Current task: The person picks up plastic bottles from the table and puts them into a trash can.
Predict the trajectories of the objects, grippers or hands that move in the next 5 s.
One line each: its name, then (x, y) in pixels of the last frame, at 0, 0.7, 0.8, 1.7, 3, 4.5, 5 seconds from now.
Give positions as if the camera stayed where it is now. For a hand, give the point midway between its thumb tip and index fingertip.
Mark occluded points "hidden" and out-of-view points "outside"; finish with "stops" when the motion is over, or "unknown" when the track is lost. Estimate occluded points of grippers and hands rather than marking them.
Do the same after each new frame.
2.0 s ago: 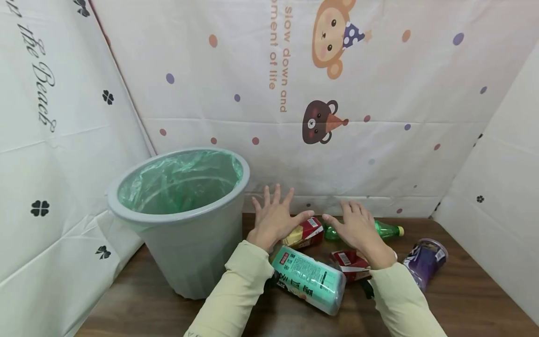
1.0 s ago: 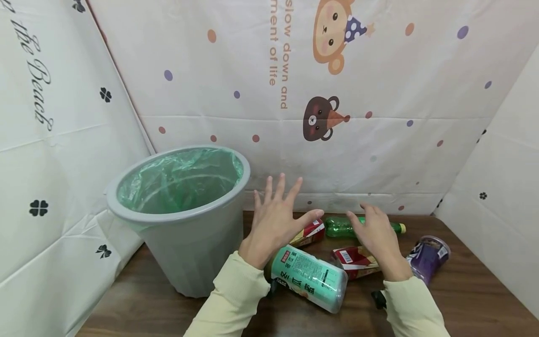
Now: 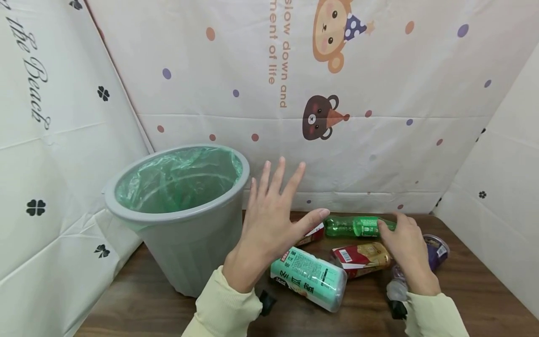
clear plastic bottle with purple label: (424, 261) (424, 261) (424, 261) (424, 261) (424, 261) (411, 267) (418, 264)
left hand: (318, 188) (304, 186) (298, 186) (200, 162) (98, 187) (116, 191) (115, 191)
right hand: (392, 220) (415, 228) (419, 229) (444, 248) (439, 264) (437, 262) (444, 253)

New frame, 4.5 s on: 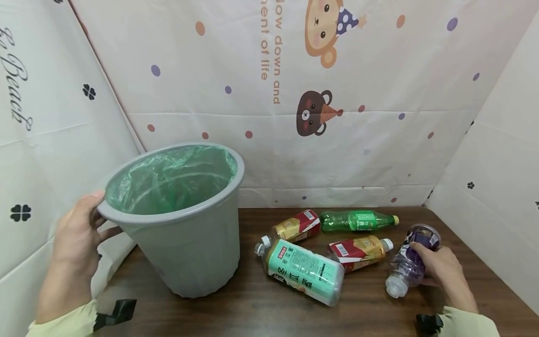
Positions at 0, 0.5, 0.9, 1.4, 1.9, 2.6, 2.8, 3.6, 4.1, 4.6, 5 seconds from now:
clear plastic bottle with purple label: (413, 259) (417, 254) (416, 249) (413, 238) (407, 229) (391, 218) (389, 217) (364, 206) (354, 201) (337, 196) (326, 194)
right hand: (431, 253) (438, 244) (437, 238) (437, 222) (427, 214) (413, 204) (413, 203) (388, 191) (379, 189) (360, 183) (350, 181)

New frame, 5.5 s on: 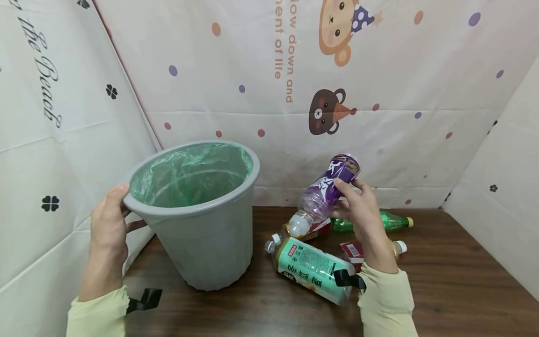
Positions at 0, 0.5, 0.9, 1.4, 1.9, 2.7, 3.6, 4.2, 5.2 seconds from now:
clear plastic bottle with purple label: (325, 193) (314, 193) (301, 194) (296, 194) (289, 187) (276, 180) (264, 170) (250, 157) (240, 153)
right hand: (349, 179) (336, 177) (322, 177) (313, 176) (305, 169) (290, 158) (275, 149) (269, 139) (259, 136)

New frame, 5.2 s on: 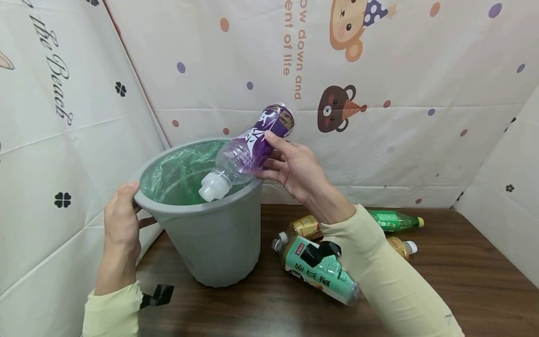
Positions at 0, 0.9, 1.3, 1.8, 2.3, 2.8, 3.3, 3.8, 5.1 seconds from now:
clear plastic bottle with purple label: (248, 152) (244, 151) (237, 155) (230, 194) stops
right hand: (268, 134) (261, 137) (258, 140) (261, 142) (269, 144) (284, 150) (292, 163) (301, 179) (305, 227)

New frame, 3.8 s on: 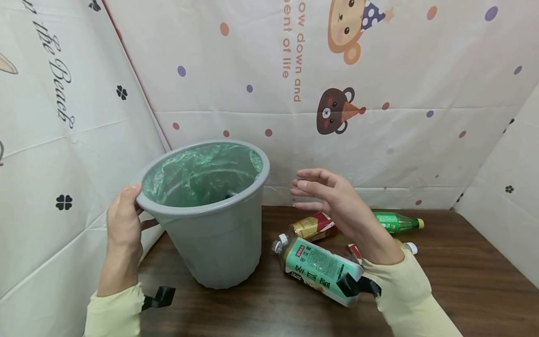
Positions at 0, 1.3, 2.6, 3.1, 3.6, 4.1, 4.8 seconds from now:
large plastic bottle with mint-green label: (319, 270) (319, 270) (319, 270) (319, 271) (318, 270) (317, 269) (314, 257)
right hand: (301, 181) (304, 229) (312, 259) (314, 265) (313, 264) (313, 261) (312, 247)

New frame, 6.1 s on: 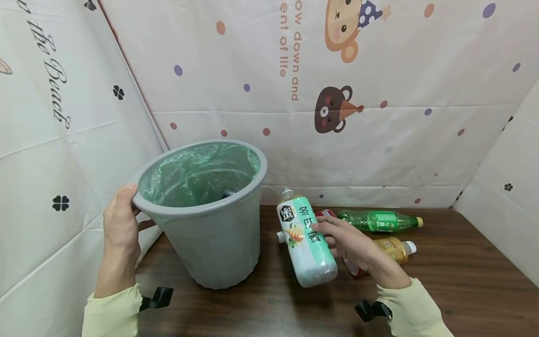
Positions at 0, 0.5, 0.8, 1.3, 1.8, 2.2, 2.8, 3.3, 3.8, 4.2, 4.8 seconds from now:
large plastic bottle with mint-green label: (306, 238) (304, 232) (302, 228) (304, 216) (305, 205) (304, 195) (302, 187) (297, 179) (289, 173) (280, 165) (270, 155)
right hand: (316, 223) (315, 219) (313, 216) (313, 208) (317, 195) (317, 183) (316, 170) (311, 160) (304, 152) (292, 147) (283, 133)

